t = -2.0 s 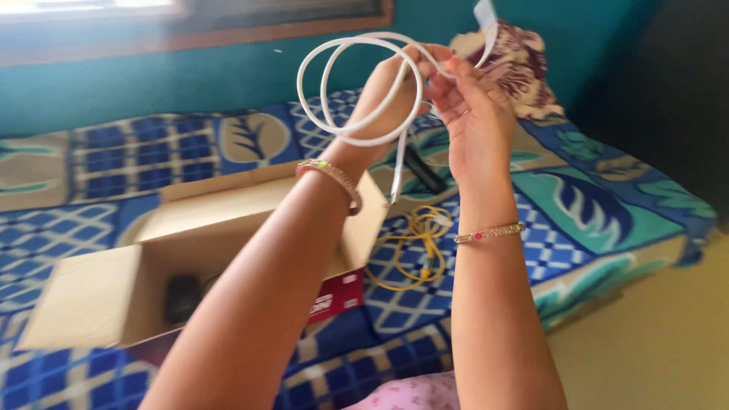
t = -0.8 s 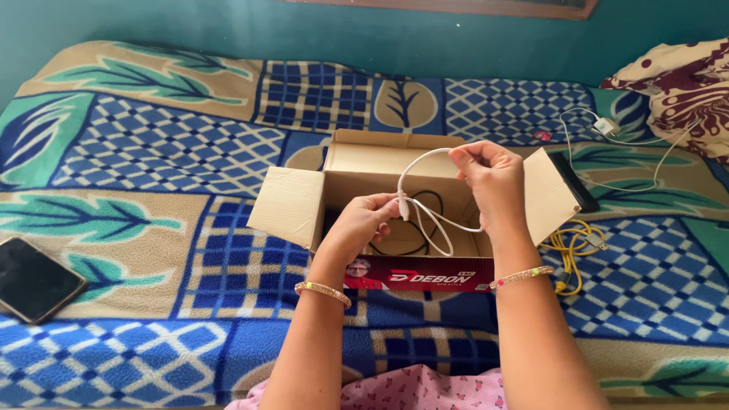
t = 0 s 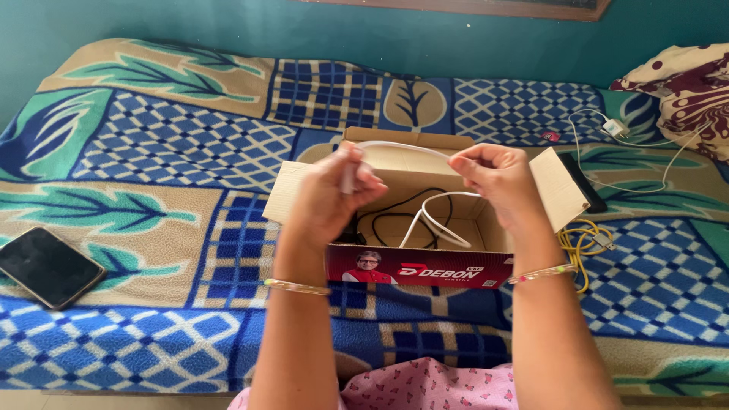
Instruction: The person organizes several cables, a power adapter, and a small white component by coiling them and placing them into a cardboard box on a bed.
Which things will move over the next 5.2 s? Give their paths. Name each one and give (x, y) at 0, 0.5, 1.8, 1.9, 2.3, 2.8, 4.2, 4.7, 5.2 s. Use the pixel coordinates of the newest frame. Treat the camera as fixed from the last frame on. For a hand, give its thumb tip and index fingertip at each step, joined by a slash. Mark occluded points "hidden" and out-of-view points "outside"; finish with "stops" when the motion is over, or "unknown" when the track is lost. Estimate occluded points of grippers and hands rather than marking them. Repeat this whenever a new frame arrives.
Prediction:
thick white USB cable: (424, 188) (444, 147) (461, 177) (456, 183) (430, 188) (389, 162) (408, 164) (415, 164) (382, 138)
left hand: (348, 146)/(358, 158) (228, 140)/(241, 149) (413, 166)/(418, 196) (415, 161)/(423, 190) (381, 139)/(399, 163) (398, 143)/(398, 137) (411, 157)/(408, 163) (398, 146)/(407, 159) (399, 136)/(399, 135)
right hand: (453, 160)/(454, 161) (550, 151)/(554, 152) (520, 136)/(535, 109) (467, 141)/(471, 119) (442, 146)/(440, 161) (397, 199)/(393, 196) (418, 187)/(421, 191) (428, 141)/(429, 151) (395, 200)/(399, 199)

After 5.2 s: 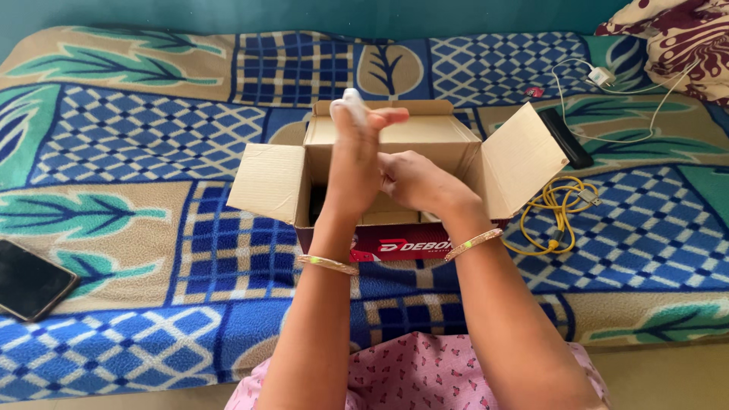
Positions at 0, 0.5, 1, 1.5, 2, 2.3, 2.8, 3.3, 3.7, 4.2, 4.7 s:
thick white USB cable: (359, 114) (393, 139) (406, 143) (384, 144) (375, 145) (389, 153) (453, 169) (439, 194) (435, 200) (443, 199) (450, 198)
left hand: (375, 110)/(375, 109) (387, 138)/(387, 166) (366, 111)/(382, 143) (357, 113)/(367, 143) (353, 123)/(369, 143) (371, 133)/(385, 143) (432, 199)/(451, 195) (405, 224)/(400, 219) (421, 196)/(421, 195) (421, 203)/(420, 203) (546, 90)/(543, 81)
right hand: (379, 179)/(384, 178) (426, 116)/(434, 113) (419, 103)/(407, 108) (413, 117)/(406, 132) (384, 138)/(379, 138) (399, 154)/(392, 142) (467, 170)/(465, 153) (455, 184)/(459, 170) (449, 175)/(448, 176) (435, 185)/(436, 186) (526, 94)/(526, 88)

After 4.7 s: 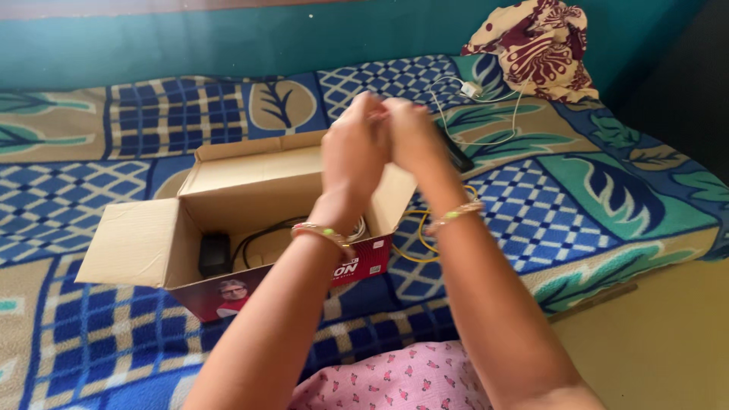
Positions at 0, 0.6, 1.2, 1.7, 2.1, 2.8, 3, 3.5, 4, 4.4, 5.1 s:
white charger with thin cable: (470, 89) (470, 89) (470, 89) (478, 87) (478, 97) (473, 176) (459, 188) (478, 160) (397, 105) (295, 175) (263, 207)
left hand: (384, 117)/(380, 109) (484, 160)/(482, 143) (467, 173)/(451, 164) (466, 161)/(452, 162) (469, 151)/(470, 164) (516, 234)/(507, 242) (505, 254)/(492, 264) (495, 229)/(479, 229) (396, 87)/(394, 96) (273, 168)/(279, 175) (226, 214)/(220, 211)
right hand: (379, 120)/(381, 113) (489, 135)/(488, 134) (471, 180)/(484, 130) (488, 158)/(490, 160) (488, 193)/(485, 195) (474, 168)/(492, 164) (462, 175)/(481, 166) (481, 162)/(477, 163) (424, 122)/(412, 87) (293, 197)/(282, 176) (260, 178)/(261, 178)

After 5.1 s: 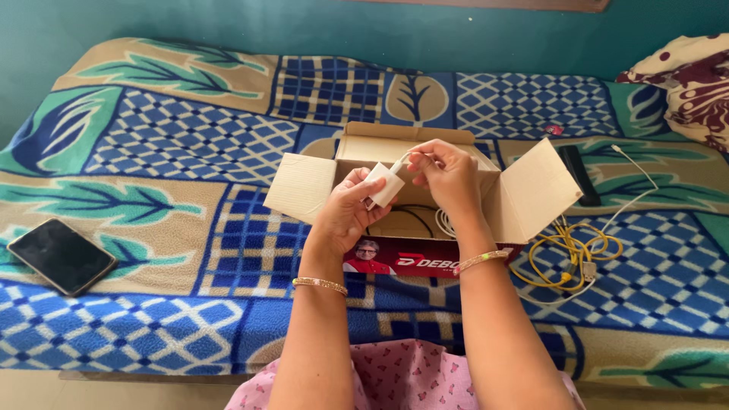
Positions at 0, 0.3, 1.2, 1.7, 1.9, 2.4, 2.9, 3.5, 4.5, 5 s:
white charger with thin cable: (384, 184) (371, 182) (373, 164) (392, 183) (397, 178) (397, 188) (385, 186) (383, 153) (406, 187) (388, 152)
left hand: (380, 178)/(372, 175) (375, 182)/(374, 158) (385, 168)/(371, 134) (396, 172)/(394, 150) (394, 161)/(400, 148) (406, 169)/(410, 169) (390, 159)/(399, 168) (359, 141)/(382, 134) (405, 168)/(414, 168) (365, 137)/(389, 130)
right hand: (413, 153)/(412, 153) (407, 176)/(393, 159) (397, 195)/(387, 190) (398, 177)/(400, 169) (406, 162)/(415, 157) (412, 163)/(408, 162) (413, 165)/(418, 160) (417, 171)/(408, 171) (426, 157)/(430, 151) (418, 173)/(411, 179)

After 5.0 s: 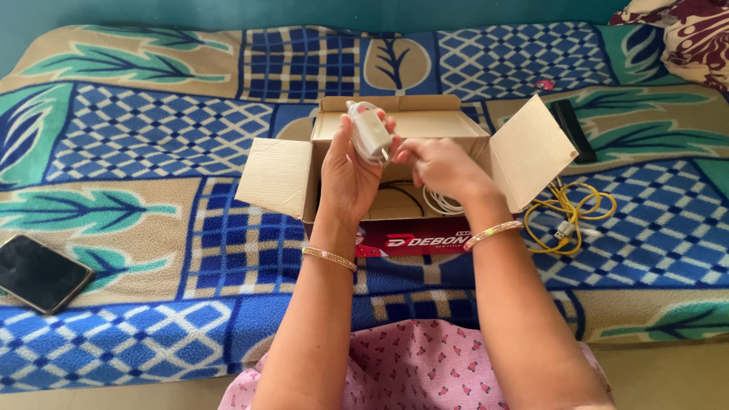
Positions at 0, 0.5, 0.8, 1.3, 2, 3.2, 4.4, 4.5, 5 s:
white charger with thin cable: (370, 132) (384, 159) (393, 167) (369, 132) (394, 173) (397, 173) (400, 201) stops
left hand: (342, 118)/(368, 108) (391, 146)/(387, 137) (396, 140)/(402, 146) (339, 119)/(357, 104) (401, 155)/(400, 155) (379, 137)/(397, 141) (381, 223)/(394, 210) (378, 220)/(393, 205) (375, 212)/(387, 211)
right hand: (405, 152)/(398, 160) (401, 163)/(408, 157) (413, 122)/(419, 122) (399, 161)/(392, 156) (407, 161)/(409, 154) (385, 155)/(383, 131) (396, 195)/(421, 172) (398, 194)/(423, 174) (402, 166)/(414, 188)

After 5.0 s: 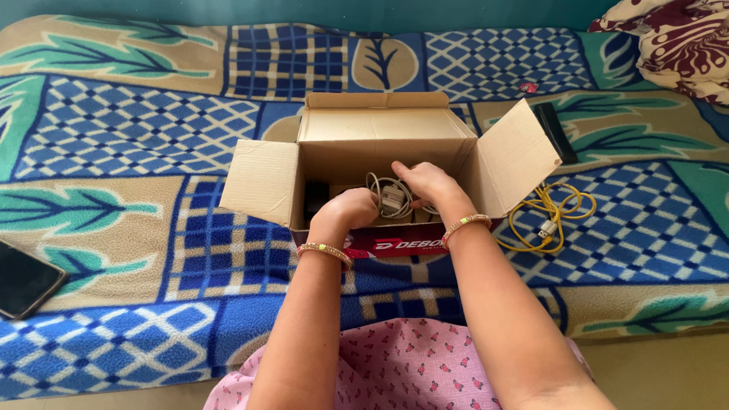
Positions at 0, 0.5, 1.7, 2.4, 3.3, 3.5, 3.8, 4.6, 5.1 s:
yellow cable: (550, 215) (550, 215) (550, 215) (564, 212) (583, 200) (628, 172) outside (595, 44) (416, 77)
left hand: (367, 212)/(378, 210) (357, 185)/(342, 175) (539, 212)/(542, 196) (554, 234)/(545, 211) (571, 193)/(571, 198) (611, 170)/(614, 175) (687, 126)/(687, 117) (532, 65)/(539, 34) (409, 70)/(418, 52)
right hand: (395, 166)/(406, 188) (407, 148)/(408, 143) (575, 198)/(605, 190) (555, 210)/(559, 207) (569, 202)/(572, 198) (601, 176)/(608, 173) (664, 123)/(691, 105) (504, 81)/(547, 8) (406, 95)/(427, 41)

